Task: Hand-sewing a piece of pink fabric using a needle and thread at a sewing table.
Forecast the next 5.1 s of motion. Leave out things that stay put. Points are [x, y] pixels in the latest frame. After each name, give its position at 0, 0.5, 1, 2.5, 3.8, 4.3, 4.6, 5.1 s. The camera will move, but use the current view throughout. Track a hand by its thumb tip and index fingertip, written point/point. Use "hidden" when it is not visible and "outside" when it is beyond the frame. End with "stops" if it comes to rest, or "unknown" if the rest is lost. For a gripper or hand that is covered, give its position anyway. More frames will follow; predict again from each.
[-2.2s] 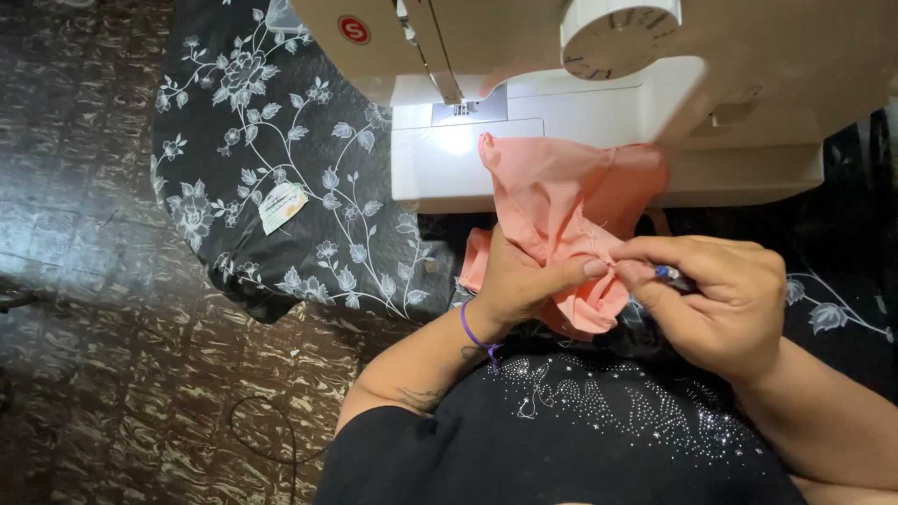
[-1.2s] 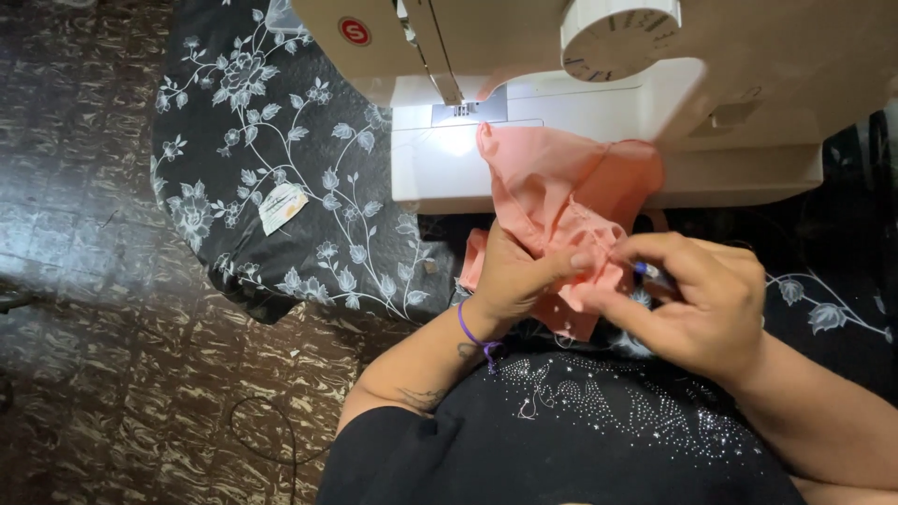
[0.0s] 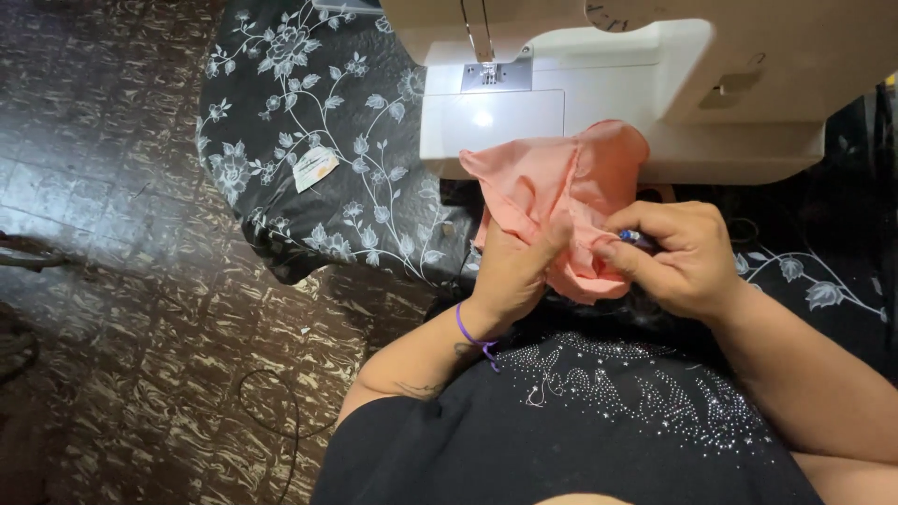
pink fabric: [561, 205] [574, 209] [559, 204] [555, 193] [561, 190] [559, 189] [559, 187] [568, 187]
blue-handled seam ripper: [633, 238] [658, 221] [643, 220] hidden hidden hidden hidden hidden
left hand: [566, 214]/[562, 165] [606, 269]/[616, 217] [581, 248]/[586, 197] [589, 232]/[591, 207] [591, 231]/[595, 211] [589, 230]/[597, 204] [591, 227]/[599, 205] [597, 228]/[611, 209]
right hand: [598, 246]/[602, 241] [625, 222]/[629, 236] [609, 233]/[616, 221] [614, 238]/[610, 228] [623, 234]/[620, 233] [618, 234]/[616, 235] [617, 233]/[615, 231] [644, 223]/[644, 240]

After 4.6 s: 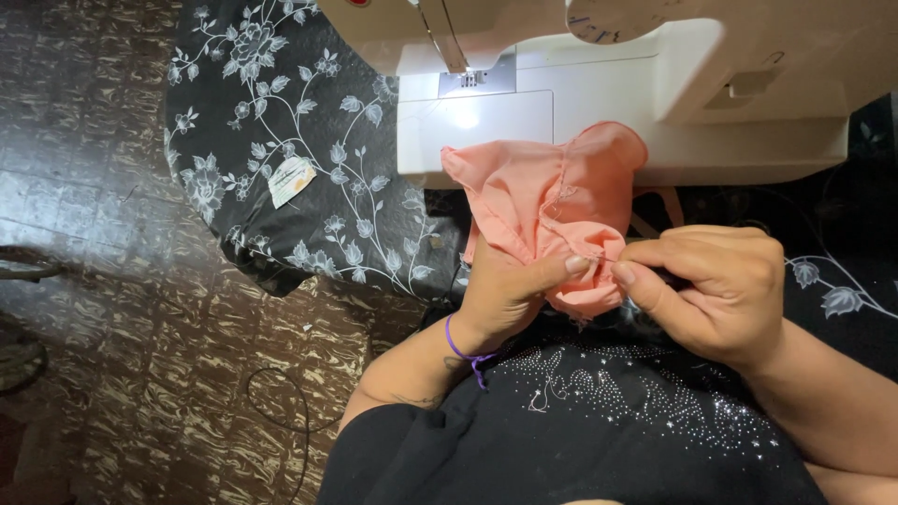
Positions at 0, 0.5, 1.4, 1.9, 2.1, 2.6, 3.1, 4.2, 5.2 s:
pink fabric: [550, 210] [561, 209] [561, 213] [563, 210] [557, 216] [528, 217] [540, 231] [570, 247] [628, 241]
blue-handled seam ripper: hidden hidden hidden [668, 274] [659, 264] [617, 277] [642, 272] [699, 290] [735, 159]
left hand: [587, 257]/[595, 229] [594, 257]/[609, 231] [588, 264]/[615, 238] [597, 260]/[602, 234] [571, 247]/[583, 216] [494, 206]/[496, 179] [518, 231]/[532, 222] [560, 239]/[614, 231] [654, 375]/[697, 349]
right hand: [617, 263]/[614, 259] [647, 254]/[647, 268] [621, 266]/[620, 267] [624, 269]/[636, 268] [599, 269]/[619, 256] [595, 280]/[588, 269] [591, 296]/[601, 259] [656, 295]/[665, 280] [675, 193]/[698, 172]

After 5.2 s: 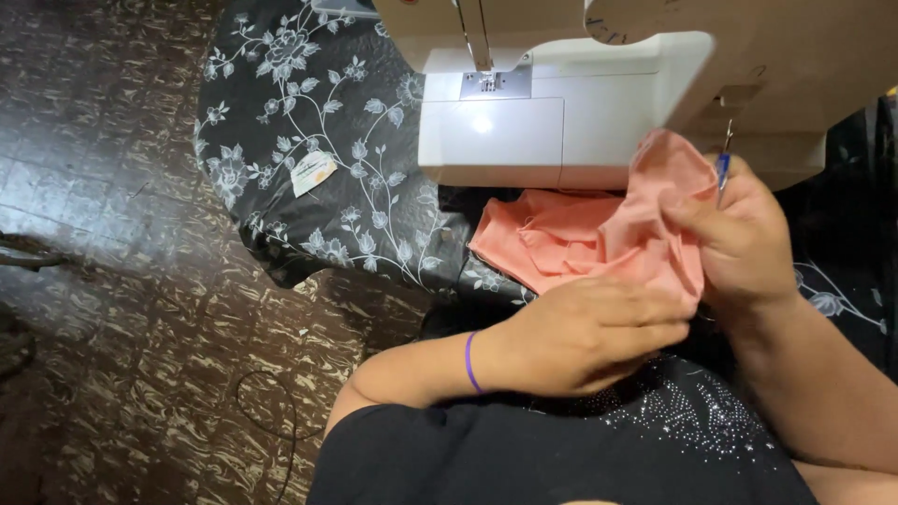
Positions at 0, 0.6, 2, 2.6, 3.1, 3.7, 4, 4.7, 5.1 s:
pink fabric: [624, 236] [633, 264] [625, 259] [633, 181] [619, 180] stops
blue-handled seam ripper: [723, 167] [743, 168] [780, 168] [667, 224] [659, 218] [657, 214] [651, 215] [655, 208] [655, 205]
left hand: [645, 357]/[684, 332] [612, 203]/[605, 208] [639, 241]/[652, 194] [637, 198]/[650, 149] [633, 201]/[646, 151] [635, 201]/[656, 150] [636, 205]/[654, 157] [632, 191]/[602, 198] [633, 199]/[643, 169]
right hand: [668, 196]/[689, 179] [681, 191]/[719, 187] [690, 171]/[757, 168] [666, 223]/[641, 261] [663, 220]/[643, 237] [660, 213]/[655, 250] [657, 215]/[652, 248] [665, 205]/[686, 259] [666, 203]/[688, 257]

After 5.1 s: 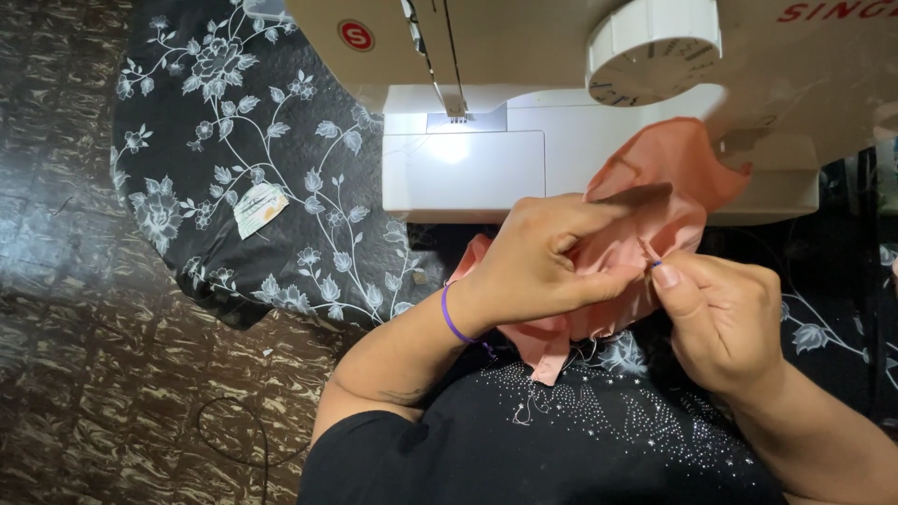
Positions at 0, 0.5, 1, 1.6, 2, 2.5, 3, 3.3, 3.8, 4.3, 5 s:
blue-handled seam ripper: [655, 264] [658, 266] [670, 276] [663, 271] [657, 267] [660, 265] [671, 267] [733, 265] [661, 266] [660, 263] [669, 268]
left hand: [636, 265]/[644, 228] [635, 268]/[649, 229] [652, 279]/[675, 210] [639, 274]/[648, 231] [639, 275]/[641, 240] [636, 277]/[653, 210] [649, 277]/[669, 198] [646, 280]/[674, 200] [645, 279]/[597, 265] stops
right hand: [670, 265]/[693, 321] [672, 269]/[693, 322] [685, 275]/[675, 328] [676, 270]/[689, 328] [673, 267]/[697, 324] [674, 266]/[699, 323] [685, 268]/[686, 324] [737, 288]/[708, 323] [676, 270]/[703, 325] [675, 265]/[702, 323] [685, 268]/[704, 326]

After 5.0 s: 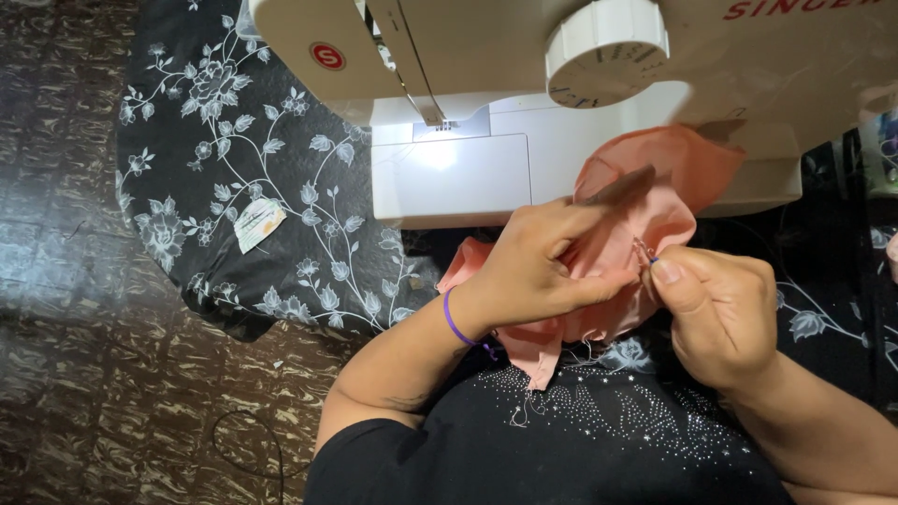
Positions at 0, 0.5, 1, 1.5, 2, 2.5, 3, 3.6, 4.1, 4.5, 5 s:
pink fabric: [609, 251] [612, 252] [612, 253] [615, 255] [614, 250] [614, 250] [623, 259] [636, 269] [626, 279] [626, 279] [613, 259]
blue-handled seam ripper: [654, 261] [664, 260] [647, 255] [661, 246] [646, 255] [648, 256] [731, 256] [809, 237] [793, 240] [799, 233] [657, 266]
left hand: [634, 272]/[578, 258] [635, 275]/[580, 264] [633, 274]/[579, 262] [637, 278]/[624, 244] [636, 271]/[576, 262] [635, 273]/[578, 260] [645, 282]/[603, 263] [646, 303]/[661, 192] [634, 256]/[642, 206] [636, 259]/[644, 203] [624, 251]/[615, 182]
right hand: [668, 260]/[693, 317] [680, 260]/[692, 317] [663, 255]/[695, 311] [676, 248]/[700, 309] [662, 254]/[692, 312] [665, 256]/[692, 312] [743, 259]/[714, 317] [722, 215]/[773, 257] [717, 221]/[753, 257] [721, 216]/[764, 248] [673, 263]/[682, 313]

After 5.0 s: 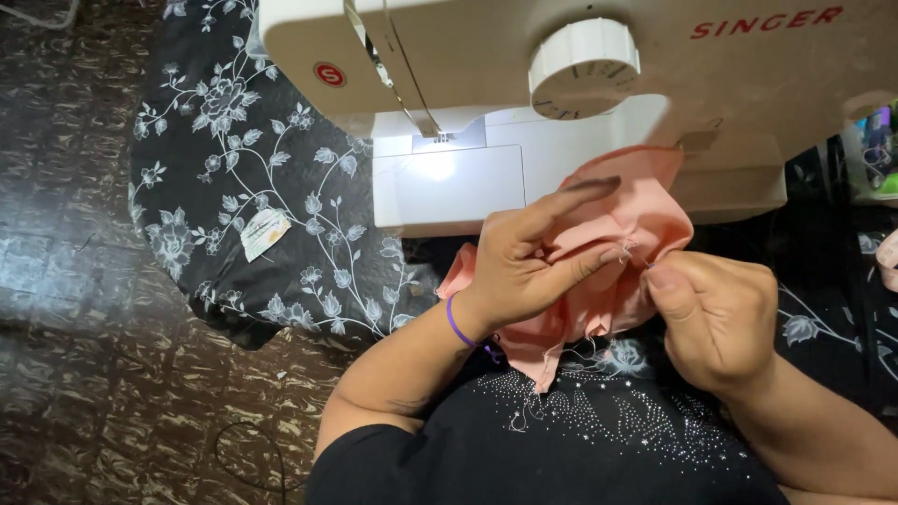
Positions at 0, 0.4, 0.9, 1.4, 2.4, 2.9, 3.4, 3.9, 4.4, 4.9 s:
pink fabric: [603, 262] [604, 264] [609, 267] [602, 261] [602, 263] [601, 263] [601, 264] [604, 263] [611, 283] [610, 286]
blue-handled seam ripper: [647, 269] [646, 265] [650, 273] [643, 267] [643, 259] [641, 257] [639, 258] [695, 248] [755, 238] [752, 237]
left hand: [615, 255]/[604, 188] [617, 256]/[611, 196] [625, 267]/[633, 221] [628, 267]/[629, 204] [620, 253]/[597, 186] [622, 251]/[599, 184] [623, 251]/[605, 185] [620, 260]/[631, 221] [628, 270]/[638, 227] [625, 271]/[635, 221]
right hand: [662, 266]/[672, 315] [662, 263]/[672, 314] [667, 269]/[663, 318] [657, 264]/[654, 317] [656, 258]/[650, 314] [656, 258]/[641, 312] [653, 255]/[644, 311] [668, 264]/[670, 322] [674, 225]/[727, 265] [668, 227]/[726, 264]

